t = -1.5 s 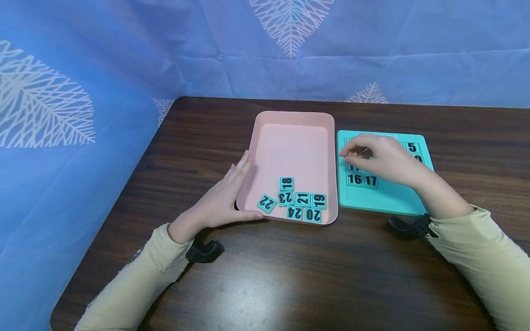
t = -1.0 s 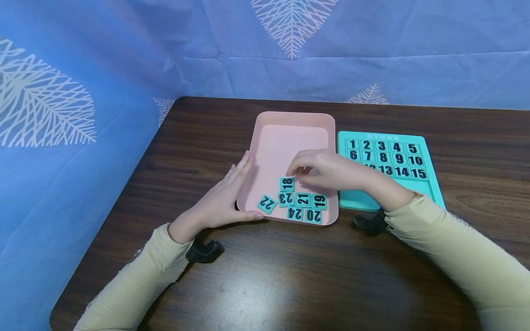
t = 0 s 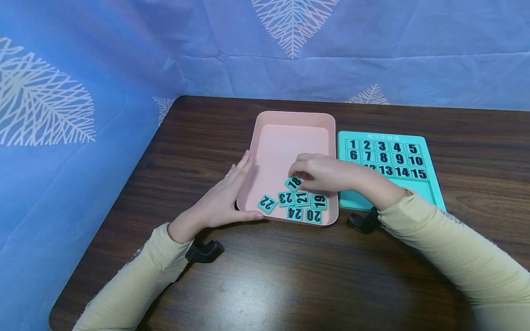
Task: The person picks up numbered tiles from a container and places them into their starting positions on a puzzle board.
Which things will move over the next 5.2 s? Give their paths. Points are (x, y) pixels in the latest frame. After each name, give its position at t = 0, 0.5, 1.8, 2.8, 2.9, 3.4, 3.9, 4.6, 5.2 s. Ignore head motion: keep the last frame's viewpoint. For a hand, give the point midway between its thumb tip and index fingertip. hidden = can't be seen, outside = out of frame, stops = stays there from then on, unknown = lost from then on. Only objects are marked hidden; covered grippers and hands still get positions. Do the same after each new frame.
teal number 18 tile: (294, 183) (295, 177) (391, 178) (388, 183) stops
right hand: (301, 184) (304, 179) (402, 181) (395, 187) (395, 187) (391, 188) (380, 186) (358, 173) (324, 188)

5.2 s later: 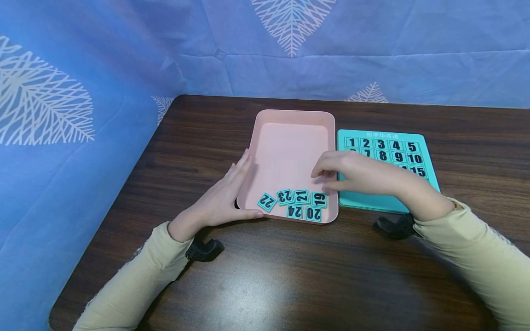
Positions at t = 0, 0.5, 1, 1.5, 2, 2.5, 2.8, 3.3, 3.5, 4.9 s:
teal number 19 tile: (320, 199) (319, 199) (318, 198) (321, 190) (342, 173) (375, 170) (392, 171) (409, 180) (409, 183) (405, 183)
right hand: (324, 186) (325, 200) (326, 199) (329, 185) (357, 171) (387, 164) (404, 165) (417, 173) (417, 175) (415, 178)

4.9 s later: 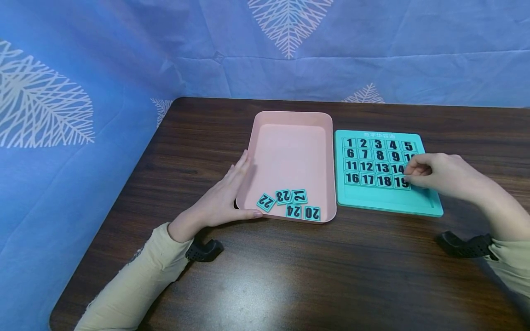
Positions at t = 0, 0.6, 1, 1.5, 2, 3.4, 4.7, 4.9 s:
teal number 20 tile: (312, 213) (312, 213) (312, 213) (312, 213) (312, 213) (312, 213) (333, 179) (346, 176)
right hand: (411, 177) (410, 175) (400, 174) (375, 167) (344, 166) (318, 212) (334, 177) (349, 175)

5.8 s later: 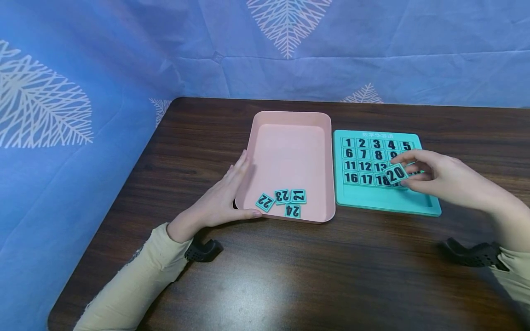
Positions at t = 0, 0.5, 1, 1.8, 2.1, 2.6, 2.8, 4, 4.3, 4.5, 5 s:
teal number 20 tile: (396, 174) (413, 179) (418, 181) stops
right hand: (404, 173) (419, 179) (424, 183) (425, 185) (424, 186) (424, 187) (423, 186) (314, 186) (304, 193) (303, 195) (307, 197)

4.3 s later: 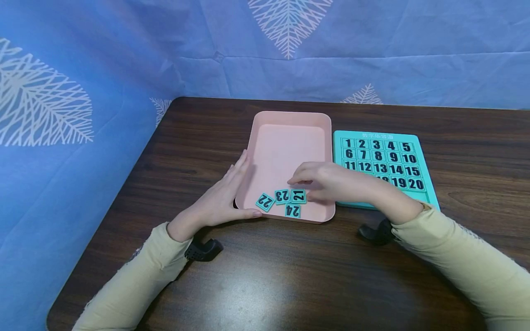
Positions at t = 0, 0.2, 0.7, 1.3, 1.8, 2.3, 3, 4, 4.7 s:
teal number 21 tile: (298, 197) (298, 196) (302, 199) (313, 186) (340, 176) (350, 185) (352, 190) stops
right hand: (304, 193) (303, 195) (307, 197) (321, 190) (348, 181) (357, 188) (359, 193) (358, 196) (358, 180)

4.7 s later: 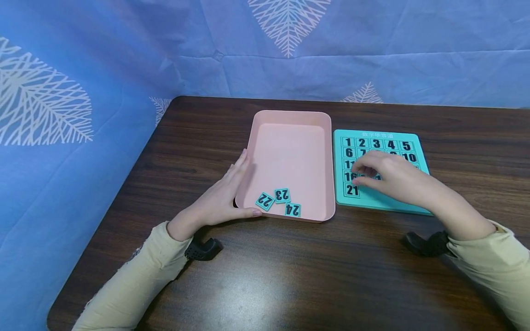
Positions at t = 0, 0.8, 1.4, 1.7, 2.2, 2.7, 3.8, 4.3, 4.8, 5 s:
teal number 22 tile: (265, 201) (265, 201) (265, 201) (265, 200) (265, 202) (268, 193) (320, 185) (353, 178) (373, 186) (373, 188)
right hand: (358, 179) (302, 188) (273, 198) (268, 201) (269, 207) (271, 198) (325, 183) (358, 173) (378, 181) (379, 183)

